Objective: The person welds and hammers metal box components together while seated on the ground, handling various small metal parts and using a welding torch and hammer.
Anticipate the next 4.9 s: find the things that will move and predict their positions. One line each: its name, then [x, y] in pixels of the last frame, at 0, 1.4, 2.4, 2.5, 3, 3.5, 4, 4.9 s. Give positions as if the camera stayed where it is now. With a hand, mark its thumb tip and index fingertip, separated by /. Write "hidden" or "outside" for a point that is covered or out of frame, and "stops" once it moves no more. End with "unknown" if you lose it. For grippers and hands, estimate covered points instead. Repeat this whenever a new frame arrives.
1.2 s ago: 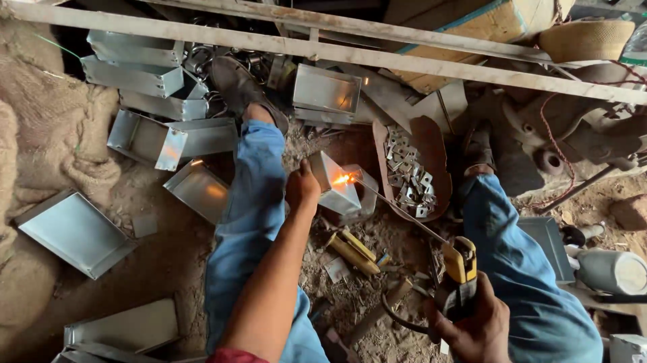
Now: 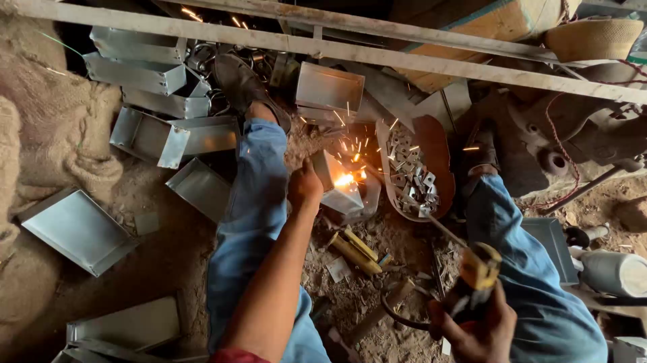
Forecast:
small sheet metal box: [337, 184] [322, 209] stops
yellow and black welding electrode holder: [473, 282] [454, 267] [451, 270] [451, 270] [450, 271] [461, 273] [452, 272] [465, 271]
left hand: [311, 159]/[309, 169] [298, 222]/[307, 226] [297, 220]/[304, 218] [297, 219]/[304, 217] [290, 222]/[300, 219] [295, 224]/[305, 223] [297, 222]/[305, 218] [293, 227]/[304, 221]
right hand: [433, 304]/[457, 280] [431, 291]/[441, 273] [427, 293]/[439, 270] [426, 293]/[438, 272] [429, 298]/[438, 277] [432, 295]/[445, 275] [426, 297]/[439, 276] [438, 295]/[450, 278]

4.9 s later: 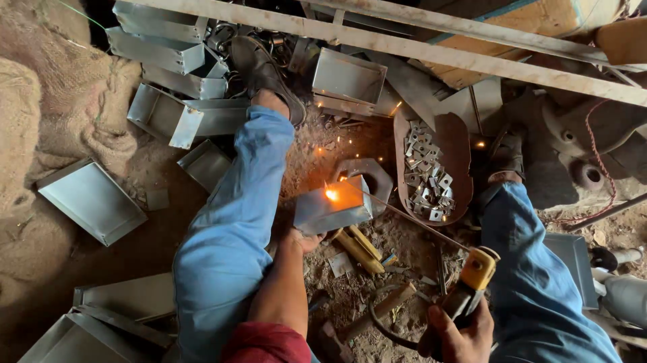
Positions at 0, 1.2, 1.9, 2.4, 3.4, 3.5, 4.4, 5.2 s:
small sheet metal box: [334, 206] [335, 206] [350, 196] [353, 198] [353, 198] [353, 197] [358, 185] [358, 188]
yellow and black welding electrode holder: [468, 288] [482, 292] [471, 299] [468, 301] [473, 301] [486, 303] [471, 302] [466, 303]
left hand: [299, 219]/[310, 214] [302, 212]/[313, 210] [308, 207]/[322, 202] [310, 206]/[322, 203] [310, 204]/[323, 201] [311, 204]/[324, 201] [331, 182]/[335, 192] [332, 187]/[332, 184]
right hand: [435, 310]/[451, 293] [445, 312]/[463, 292] [433, 320]/[458, 290] [429, 323]/[459, 284] [433, 320]/[464, 287] [440, 318]/[468, 296] [434, 316]/[460, 295] [431, 328]/[456, 312]

